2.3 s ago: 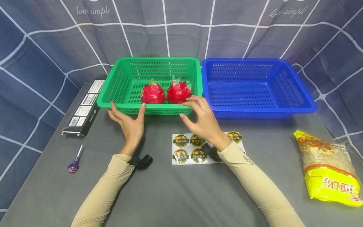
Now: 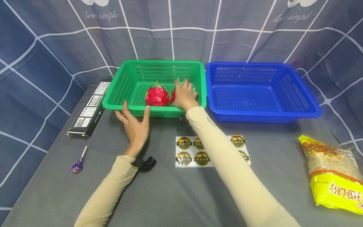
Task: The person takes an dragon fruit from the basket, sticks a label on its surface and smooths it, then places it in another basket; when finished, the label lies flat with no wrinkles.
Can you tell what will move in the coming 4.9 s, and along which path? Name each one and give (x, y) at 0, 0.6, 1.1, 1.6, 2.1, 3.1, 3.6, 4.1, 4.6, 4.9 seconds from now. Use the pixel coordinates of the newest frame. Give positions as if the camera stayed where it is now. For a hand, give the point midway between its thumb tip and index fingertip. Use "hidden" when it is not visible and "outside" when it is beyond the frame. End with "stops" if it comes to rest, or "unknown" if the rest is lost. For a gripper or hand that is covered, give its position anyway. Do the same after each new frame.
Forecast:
red dragon fruit with long green leaves: (181, 96) (182, 96) (182, 95) (181, 93) (180, 91) (183, 90) (188, 99) (199, 127) (206, 169) (206, 183)
right hand: (171, 92) (172, 94) (171, 94) (171, 88) (178, 81) (186, 78) (193, 89) (206, 120) (213, 163) (213, 177)

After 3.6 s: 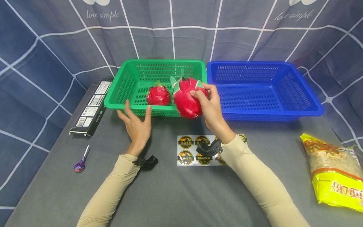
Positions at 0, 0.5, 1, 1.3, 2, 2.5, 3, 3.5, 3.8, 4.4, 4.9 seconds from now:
red dragon fruit with long green leaves: (189, 98) (201, 126) (208, 167) (208, 182) (204, 191) stops
left hand: (136, 103) (135, 103) (135, 103) (136, 103) (135, 103) (135, 104) (158, 112) (191, 151) (192, 154) unknown
right hand: (195, 88) (208, 119) (215, 162) (215, 176) (207, 186) (212, 183) (227, 163) (228, 146) (226, 137) (222, 136) (221, 137)

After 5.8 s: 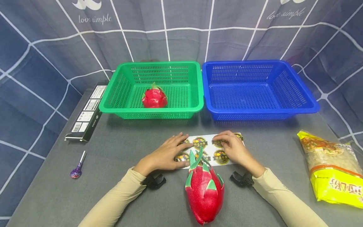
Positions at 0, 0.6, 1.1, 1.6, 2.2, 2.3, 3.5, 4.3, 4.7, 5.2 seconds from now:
red dragon fruit with long green leaves: (205, 192) (205, 192) (205, 192) (204, 192) (206, 192) (206, 192) (197, 154) (197, 153) (198, 154) (196, 150)
round black and gold label sticker: (218, 142) (219, 143) (217, 146) (213, 156) (211, 161) (211, 161) (212, 160) (212, 161) (212, 161) (212, 154)
right hand: (218, 142) (218, 142) (215, 144) (210, 155) (209, 159) (209, 158) (207, 154) (204, 157) (205, 155) (212, 146)

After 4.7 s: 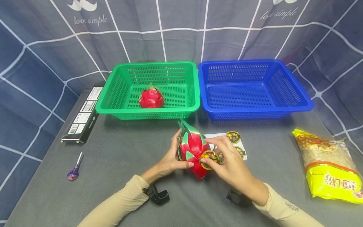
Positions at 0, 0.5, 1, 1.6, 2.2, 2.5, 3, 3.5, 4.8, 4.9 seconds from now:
red dragon fruit with long green leaves: (195, 153) (193, 149) (196, 152) (197, 153) (197, 154) (197, 154) (197, 154) (198, 158) (208, 153) (211, 150)
round black and gold label sticker: (209, 160) (209, 153) (215, 159) (213, 159) (211, 159) (210, 160) (209, 159) (211, 162) (223, 158) (226, 155)
right hand: (202, 154) (209, 145) (205, 152) (207, 150) (210, 149) (211, 147) (212, 146) (205, 144) (207, 150) (210, 147)

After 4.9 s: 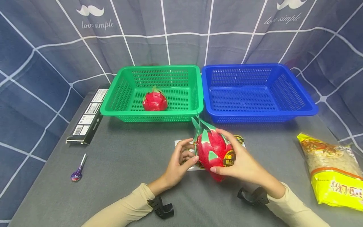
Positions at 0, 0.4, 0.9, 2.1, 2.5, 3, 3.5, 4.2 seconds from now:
red dragon fruit with long green leaves: (214, 153) (232, 144) (244, 130) (224, 91) (222, 96) (221, 99) stops
round black and gold label sticker: (229, 158) (251, 146) (265, 133) (230, 90) (227, 95) (226, 99) (225, 102) (226, 102)
left hand: (194, 150) (196, 149) (209, 116) (214, 103) (215, 103) (215, 103) (215, 102) (201, 119)
right hand: (213, 150) (234, 136) (247, 123) (225, 84) (224, 88) (218, 92) (228, 81) (230, 78)

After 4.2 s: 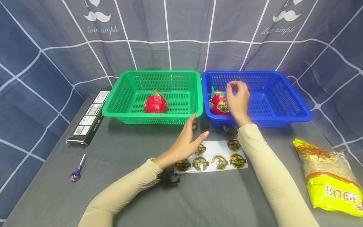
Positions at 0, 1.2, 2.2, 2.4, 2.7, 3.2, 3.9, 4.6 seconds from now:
left hand: (201, 121) (117, 111) (118, 111) unknown
right hand: (229, 83) (161, 124) (144, 85) (145, 88) (143, 99) (144, 104) (148, 102) (146, 101)

